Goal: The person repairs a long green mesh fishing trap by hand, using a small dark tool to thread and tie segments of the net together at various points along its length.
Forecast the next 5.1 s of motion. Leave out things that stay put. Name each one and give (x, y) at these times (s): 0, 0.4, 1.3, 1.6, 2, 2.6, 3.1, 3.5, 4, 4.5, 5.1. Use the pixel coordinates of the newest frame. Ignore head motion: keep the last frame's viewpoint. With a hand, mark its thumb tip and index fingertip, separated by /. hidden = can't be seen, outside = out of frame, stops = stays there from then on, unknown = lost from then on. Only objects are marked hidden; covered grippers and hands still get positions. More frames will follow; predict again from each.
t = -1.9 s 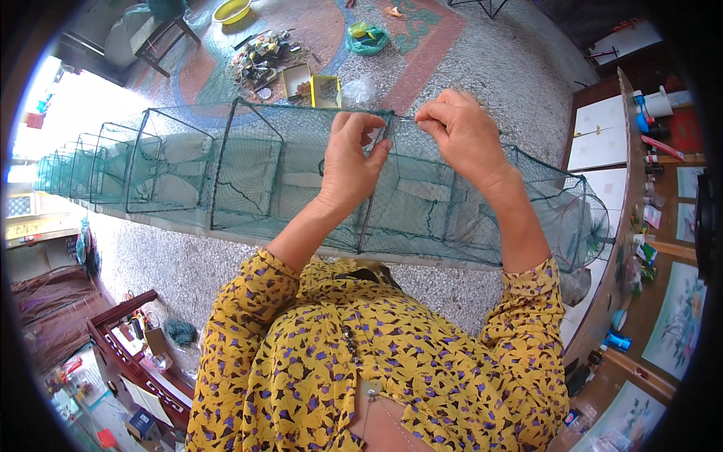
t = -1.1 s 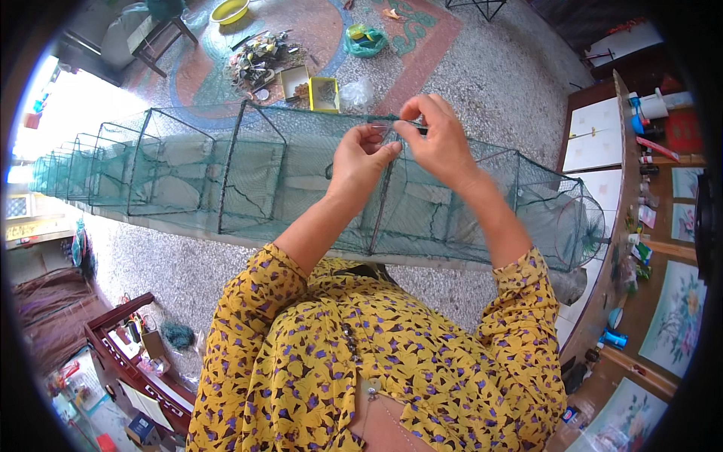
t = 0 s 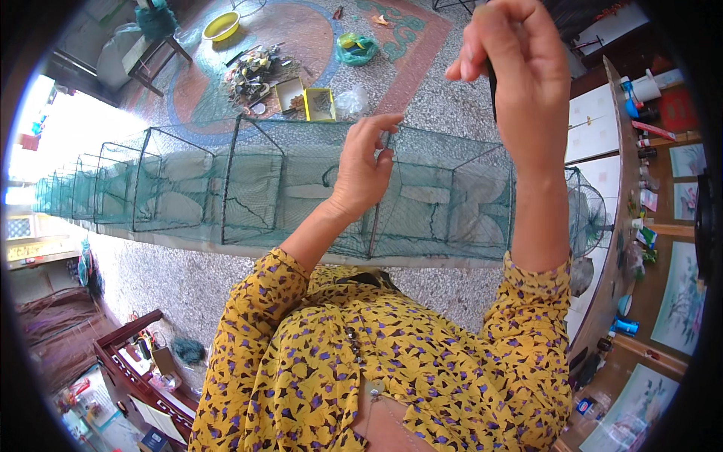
small dark net-mending tool with needle: (491, 79) (440, 141) (395, 136) (357, 116) (453, 54) (547, 153) (424, 128) (418, 128) (360, 114) (640, 199) (465, 115)
left hand: (392, 152)/(395, 122) (389, 155)/(379, 147) (389, 150)/(373, 142) (393, 152)/(375, 133) (392, 152)/(370, 120) (400, 149)/(402, 147) (383, 146)/(375, 129) (393, 151)/(380, 133) (402, 152)/(389, 134) (394, 145)/(376, 112) (389, 146)/(381, 135)
right hand: (492, 21)/(476, 27) (425, 137)/(429, 134) (379, 135)/(382, 132) (334, 114)/(341, 107) outside (539, 137)/(537, 141) (421, 128)/(421, 127) (405, 129)/(407, 124) (340, 115)/(346, 109) unknown

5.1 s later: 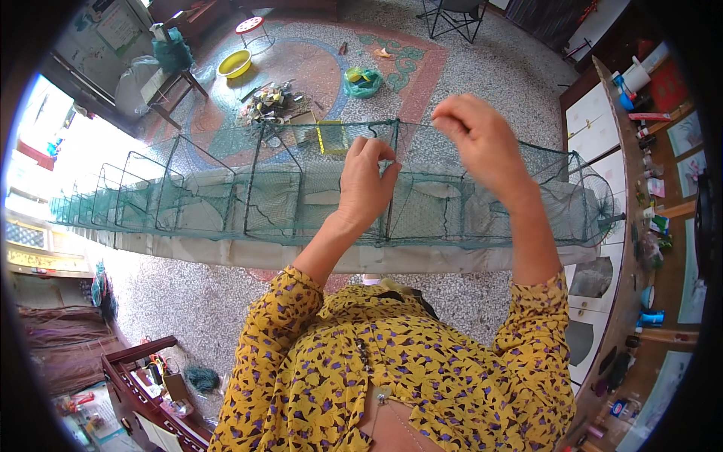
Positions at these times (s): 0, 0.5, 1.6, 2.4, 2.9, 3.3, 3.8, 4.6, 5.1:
small dark net-mending tool with needle: (459, 124) (427, 144) (567, 188) (441, 152) (420, 153) (391, 153) (492, 92) (446, 152) (423, 161)
left hand: (395, 166)/(386, 155) (399, 168)/(382, 151) (401, 167)/(377, 140) (386, 176)/(381, 167) (400, 182)/(382, 161) (401, 184)/(387, 163) (397, 181)/(375, 156) (383, 185)/(379, 175) (400, 192)/(379, 168)
right hand: (440, 120)/(441, 116) (417, 145)/(419, 142) (675, 138)/(657, 150) (430, 151)/(433, 150) (405, 153)/(409, 144) (377, 150)/(384, 146) (545, 25)/(521, 23) (431, 151)/(435, 149) (411, 163)/(413, 154)

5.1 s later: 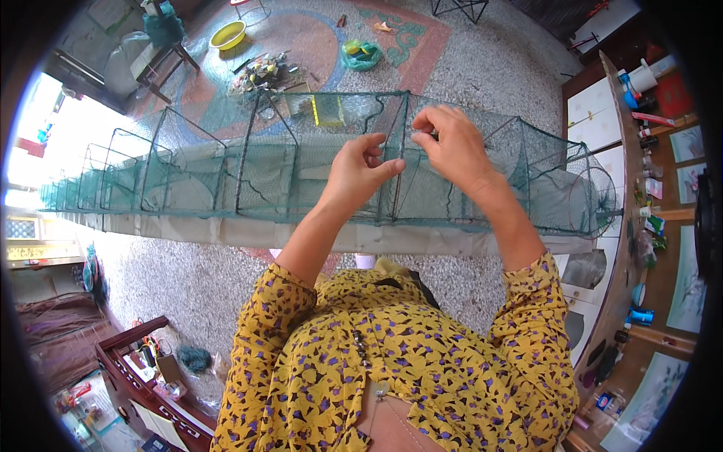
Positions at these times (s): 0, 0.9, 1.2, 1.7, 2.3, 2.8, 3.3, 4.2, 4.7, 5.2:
small dark net-mending tool with needle: (432, 134) (429, 69) (558, 149) (466, 122) (426, 142) (377, 138) (517, 158) (430, 153) (400, 151) (444, 132)
left hand: (404, 167)/(382, 140) (405, 165)/(379, 135) (398, 162)/(380, 123) (383, 154)/(385, 149) (401, 177)/(379, 150) (400, 172)/(384, 148) (403, 174)/(393, 125) (398, 180)/(379, 155) (399, 181)/(373, 159) (398, 180)/(366, 140)
right hand: (418, 136)/(421, 126) (432, 9)/(418, 12) (653, 86)/(611, 68) (445, 119)/(447, 116) (412, 143)/(414, 136) (350, 141)/(357, 134) (623, 132)/(583, 106) (416, 153)/(419, 150) (380, 147)/(387, 143) (467, 27)/(454, 31)

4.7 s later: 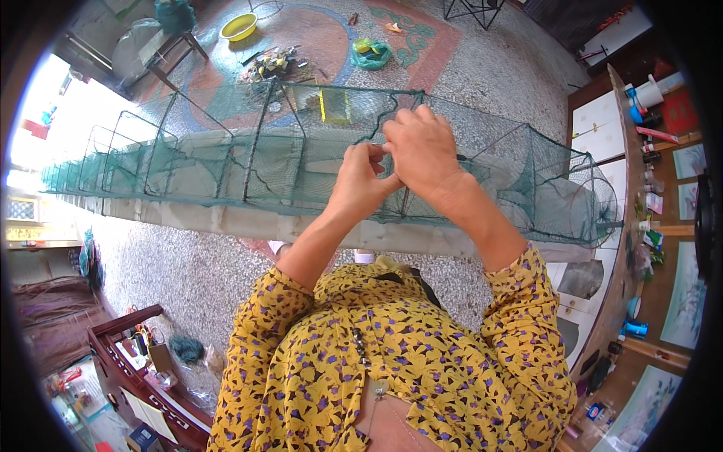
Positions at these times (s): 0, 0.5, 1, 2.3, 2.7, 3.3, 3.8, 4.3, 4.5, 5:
small dark net-mending tool with needle: (409, 147) (463, 125) (526, 142) (415, 163) (488, 122) (663, 226) (440, 171) (406, 168) (405, 169) (472, 94)
left hand: (406, 177)/(381, 153) (406, 176)/(376, 134) (385, 156)/(392, 148) (378, 184)/(381, 181) (387, 177)/(385, 156) (397, 173)/(411, 163) (376, 195)/(384, 194) (377, 189)/(382, 191) (379, 189)/(383, 190) (391, 182)/(386, 159)
right hand: (390, 142)/(397, 139) (490, 26)/(478, 29) (489, 127)/(492, 126) (383, 158)/(391, 152) (541, 69)/(510, 61) unknown

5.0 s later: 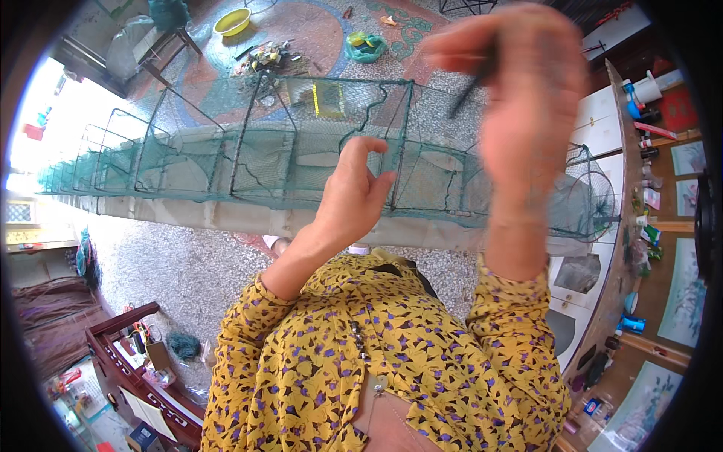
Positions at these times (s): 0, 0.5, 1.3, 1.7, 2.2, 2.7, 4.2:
small dark net-mending tool with needle: (472, 85) (643, 193) (431, 173) (402, 175) (450, 84) (609, 189) (358, 151)
left hand: (387, 176)/(383, 152) (405, 180)/(417, 163) (377, 193)/(385, 194) (378, 194)/(384, 196) (385, 186)/(378, 154) (397, 187)/(409, 163) (367, 205)/(365, 182)

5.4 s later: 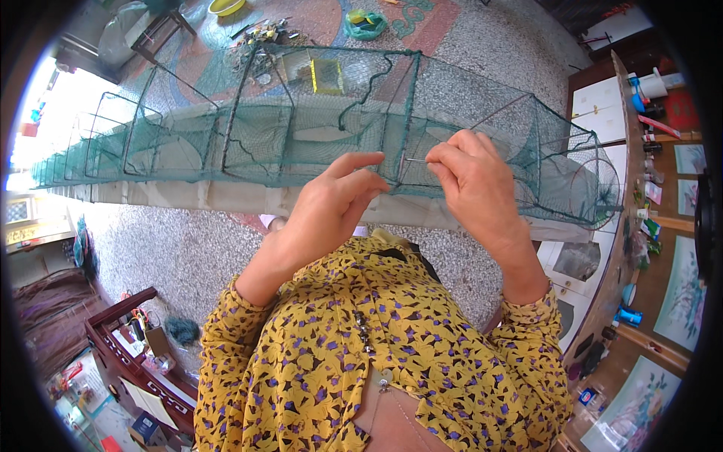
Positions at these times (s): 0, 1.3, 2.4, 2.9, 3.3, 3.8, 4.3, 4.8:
small dark net-mending tool with needle: (435, 163) (634, 207) (434, 174) (402, 166) (429, 196) (550, 285) (468, 188) (439, 186)
left hand: (371, 191)/(382, 187) (391, 178)/(389, 137) (367, 191)/(375, 187) (363, 192)/(369, 187) (358, 189)/(362, 165) (368, 187)/(372, 155) (369, 214)/(384, 210) (360, 197)/(374, 191)
right hand: (434, 168)/(437, 162) (683, 205)/(661, 201) (419, 173)/(422, 169) (376, 167)/(380, 162) (408, 200)/(412, 193) (599, 327)/(597, 298) (450, 181)/(451, 172) (421, 181)/(424, 178)

